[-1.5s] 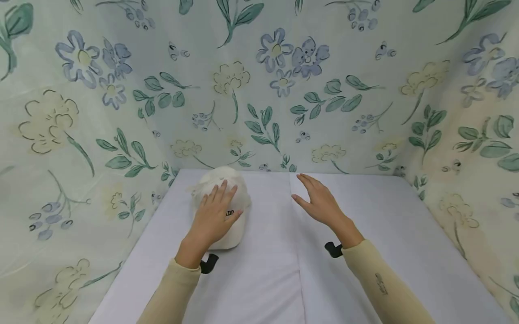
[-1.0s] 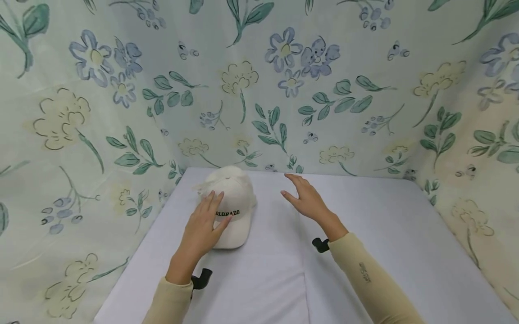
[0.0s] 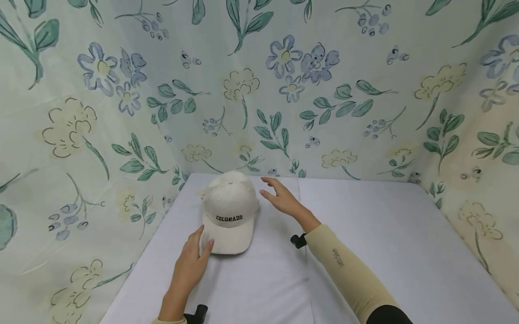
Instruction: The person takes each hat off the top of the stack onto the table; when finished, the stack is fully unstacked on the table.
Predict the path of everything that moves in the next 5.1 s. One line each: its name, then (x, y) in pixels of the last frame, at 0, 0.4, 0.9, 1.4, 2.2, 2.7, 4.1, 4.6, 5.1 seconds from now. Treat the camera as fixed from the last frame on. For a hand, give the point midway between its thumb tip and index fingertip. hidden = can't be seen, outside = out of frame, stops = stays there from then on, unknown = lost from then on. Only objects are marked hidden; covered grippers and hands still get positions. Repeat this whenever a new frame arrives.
cream COLORADO baseball cap: (230, 212) (230, 212) (230, 212) (229, 211) (229, 209) (229, 207) (248, 191) (270, 190) (290, 193)
left hand: (210, 233) (209, 240) (209, 243) (208, 245) (208, 243) (209, 241) (230, 223) (252, 223) (271, 223)
right hand: (265, 185) (258, 185) (254, 188) (253, 190) (253, 190) (253, 185) (276, 169) (299, 168) (320, 171)

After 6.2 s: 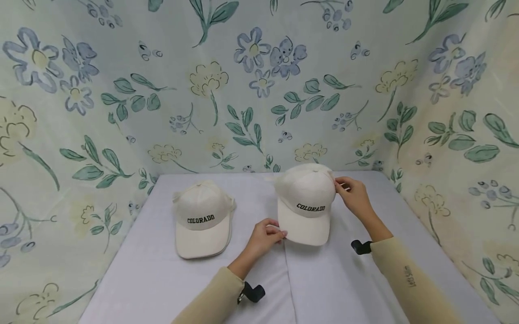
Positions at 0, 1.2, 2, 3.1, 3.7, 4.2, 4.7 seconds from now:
cream COLORADO baseball cap: (307, 202) (346, 196) (359, 200) (361, 200) stops
left hand: (287, 230) (333, 225) (345, 225) (346, 227) (343, 221) (328, 212) (304, 209)
right hand: (338, 182) (378, 178) (393, 185) (392, 189) (395, 183) (386, 162) (348, 157)

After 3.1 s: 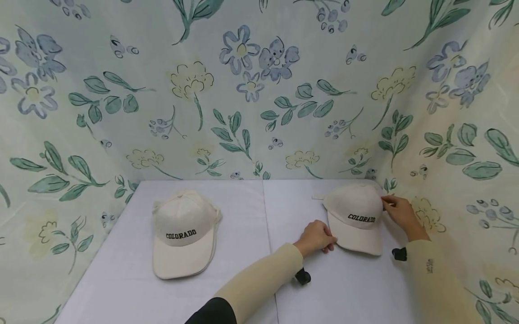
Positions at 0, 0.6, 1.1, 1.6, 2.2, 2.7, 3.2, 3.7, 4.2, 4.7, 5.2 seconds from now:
left hand: (338, 241) (335, 235) (320, 226) (294, 224) (254, 222) (213, 233) (177, 244) (163, 256) (162, 263) (158, 267) (158, 269)
right hand: (387, 200) (390, 193) (382, 173) (342, 167) (299, 171) (268, 176) (241, 185) (223, 192) (214, 198) (209, 205) (208, 209)

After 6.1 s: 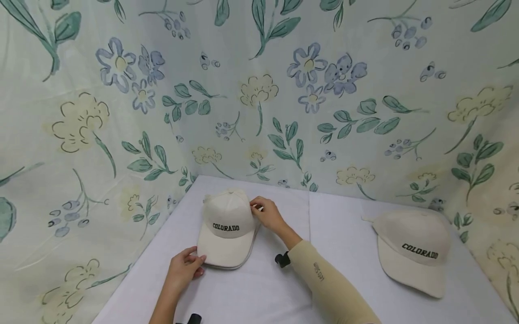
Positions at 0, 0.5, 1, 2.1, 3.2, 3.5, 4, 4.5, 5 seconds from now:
cream COLORADO baseball cap: (227, 226) (228, 223) (228, 220) (240, 213) (271, 212) (279, 214) (296, 215) (316, 219) (330, 221)
left hand: (203, 254) (204, 250) (204, 246) (216, 238) (247, 238) (254, 240) (271, 238) (292, 242) (305, 243)
right hand: (253, 207) (255, 204) (256, 199) (270, 192) (305, 192) (313, 193) (333, 196) (355, 201) (370, 204)

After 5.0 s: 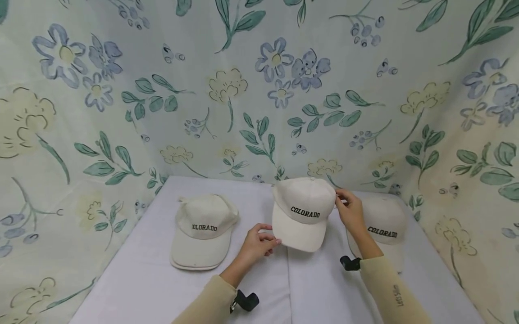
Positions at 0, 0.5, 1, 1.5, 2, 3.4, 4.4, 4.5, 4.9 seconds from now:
cream COLORADO baseball cap: (302, 212) (313, 214) (318, 217) (320, 220) (321, 221) stops
left hand: (280, 235) (292, 236) (297, 239) (298, 243) (299, 244) (300, 245) (298, 245) (297, 245) (286, 238)
right hand: (339, 194) (350, 197) (355, 199) (355, 202) (355, 204) (354, 207) (350, 192) (346, 191) (329, 189)

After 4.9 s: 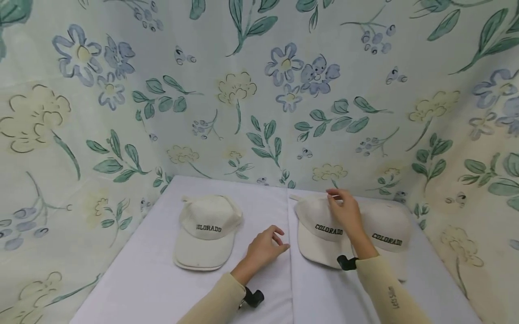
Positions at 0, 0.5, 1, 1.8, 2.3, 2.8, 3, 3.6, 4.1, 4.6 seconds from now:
left hand: (290, 241) (263, 230) (228, 233) (187, 250) (181, 256) (180, 257) (180, 257) (181, 254) (180, 254) (181, 248)
right hand: (334, 193) (311, 195) (285, 194) (248, 204) (239, 210) (238, 216) (237, 215) (237, 213) (236, 211) (238, 205)

